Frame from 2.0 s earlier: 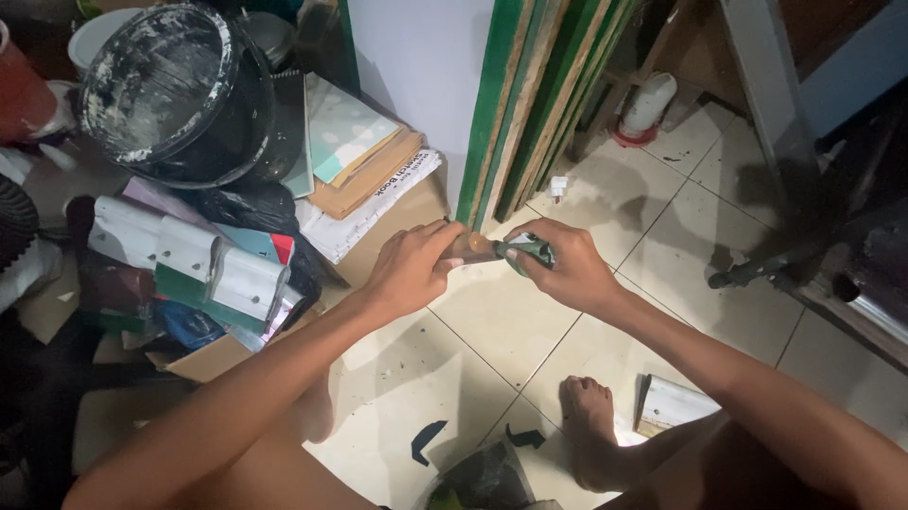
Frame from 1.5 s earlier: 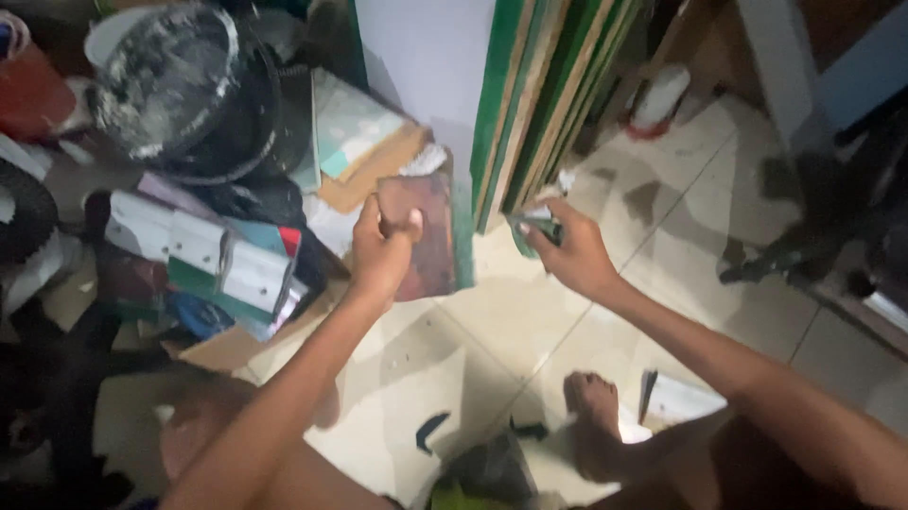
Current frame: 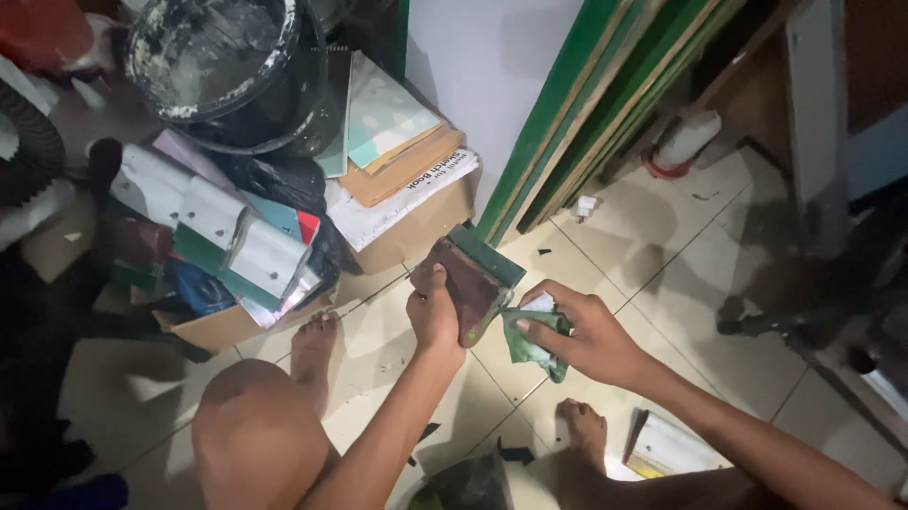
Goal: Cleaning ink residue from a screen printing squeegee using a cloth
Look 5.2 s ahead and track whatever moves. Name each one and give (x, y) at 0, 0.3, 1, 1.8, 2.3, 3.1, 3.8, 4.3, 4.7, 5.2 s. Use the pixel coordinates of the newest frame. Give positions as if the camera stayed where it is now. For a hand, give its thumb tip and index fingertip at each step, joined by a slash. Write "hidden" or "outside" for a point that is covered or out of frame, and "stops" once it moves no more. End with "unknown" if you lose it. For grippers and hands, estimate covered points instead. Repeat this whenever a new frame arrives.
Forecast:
wooden squeegee with green blade: (467, 280) (465, 284) (466, 286) (471, 288) (484, 294) (514, 308) (508, 292) (510, 296) (513, 294) (513, 302)
green-stained white cloth: (535, 337) (538, 333) (536, 329) (573, 297) (580, 282) (596, 257) (570, 272) (563, 283) (568, 274) (580, 276)
left hand: (442, 254)/(434, 279) (435, 261)/(416, 286) (436, 261)/(418, 283) (441, 264)/(420, 286) (474, 251)/(439, 268) (520, 286)/(506, 285) (516, 303)/(506, 287) (519, 305)/(510, 292) (513, 297)/(501, 287) (515, 292)/(504, 278)
right hand: (525, 330)/(519, 314) (529, 325)/(523, 315) (528, 320)/(521, 311) (558, 290)/(562, 279) (574, 275)/(569, 269) (603, 257)/(589, 238) (574, 282)/(551, 272) (574, 284)/(549, 272) (582, 271)/(567, 271) (589, 269)/(574, 268)

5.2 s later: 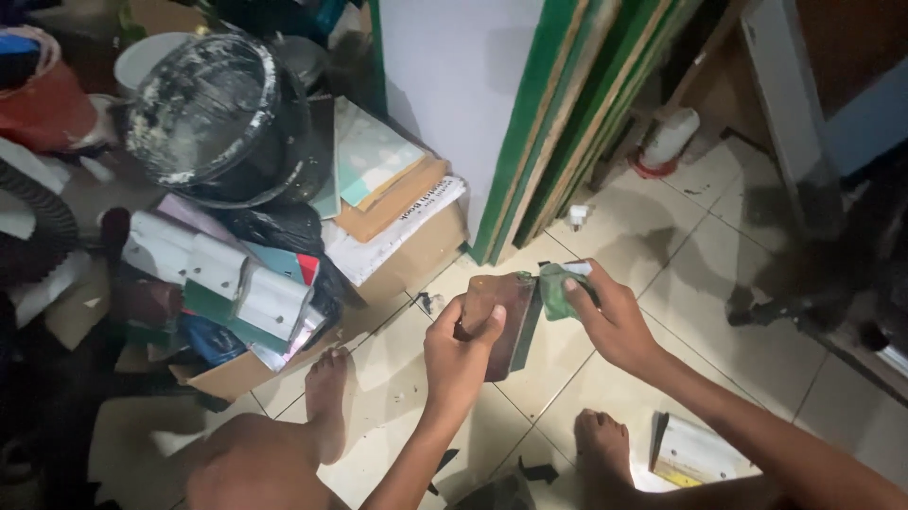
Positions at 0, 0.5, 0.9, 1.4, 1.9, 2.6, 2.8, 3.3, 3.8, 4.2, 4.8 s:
wooden squeegee with green blade: (502, 320) (477, 317) (489, 329) (485, 349) (499, 333) (501, 340) (505, 342) (530, 356) (539, 359) stops
green-stained white cloth: (565, 288) (629, 270) (598, 328) (566, 340) (568, 336) (563, 336) (562, 343) (591, 321) (596, 324) stops
left hand: (502, 311)/(492, 298) (456, 269)/(451, 276) (469, 285)/(465, 321) (463, 351)/(469, 348) (476, 310)/(460, 316) (493, 321)/(483, 332) (499, 325)/(488, 337) (545, 334)/(519, 342) (536, 350)/(529, 349) stops
right hand: (572, 280)/(559, 281) (623, 263)/(627, 255) (594, 320)/(589, 308) (577, 341)/(569, 317) (579, 343)/(566, 325) (578, 350)/(565, 329) (578, 355)/(564, 334) (600, 323)/(590, 307) (603, 327)/(591, 314) (603, 331)/(595, 317) (605, 329)/(599, 318)

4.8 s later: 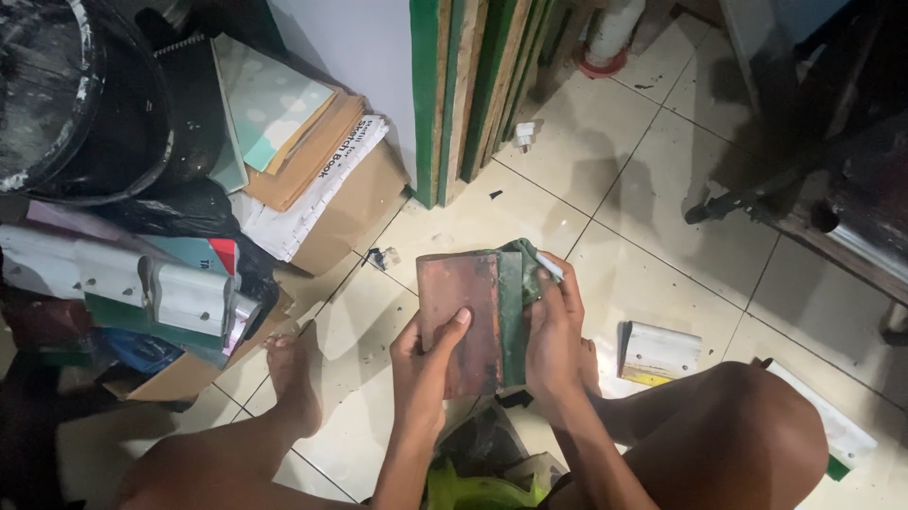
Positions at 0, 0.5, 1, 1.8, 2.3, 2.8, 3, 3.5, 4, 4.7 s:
wooden squeegee with green blade: (472, 320) (469, 317) (405, 296) (421, 305) (440, 308) (465, 314) (467, 311) (454, 293) (407, 287) (434, 319)
green-stained white cloth: (536, 271) (540, 269) (497, 319) (474, 302) (473, 304) (541, 288) (538, 287) (524, 299) (503, 308) (531, 310)
left hand: (464, 313)/(463, 313) (455, 307)/(456, 301) (372, 288)/(400, 280) (408, 299)/(437, 306) (429, 296)/(459, 308) (452, 328)/(471, 326) (427, 341)/(464, 339) (368, 355)/(502, 303) (403, 300)/(415, 291) (406, 301)/(420, 310)
right hand: (540, 273)/(533, 261) (553, 271)/(540, 256) (516, 310)/(497, 299) (499, 305)/(484, 280) (471, 323)/(466, 313) (557, 286)/(536, 268) (544, 284)/(537, 269) (529, 300)/(515, 283) (509, 310)/(487, 292) (550, 270)/(525, 313)

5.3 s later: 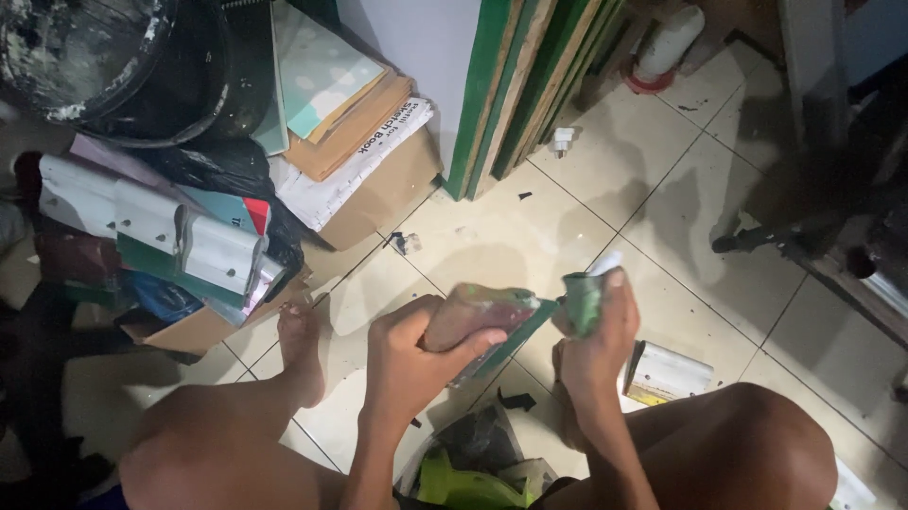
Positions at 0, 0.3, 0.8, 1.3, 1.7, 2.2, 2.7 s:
wooden squeegee with green blade: (487, 324) (486, 325) (485, 319) (490, 301) (469, 306) (433, 293) (445, 298)
green-stained white cloth: (586, 295) (560, 300) (557, 297) (575, 290) (544, 297) (523, 309) (518, 312)
left hand: (500, 334)/(431, 351) (510, 339)/(434, 351) (472, 308)/(459, 318) (506, 303)/(467, 320) (467, 284)/(465, 317) (400, 279)/(413, 289) (416, 274)/(445, 284)
right hand: (617, 274)/(582, 292) (562, 286)/(569, 322) (574, 278)/(544, 300) (604, 264)/(564, 286) (561, 276)/(532, 298) (538, 291)/(513, 307) (521, 298)/(531, 333)

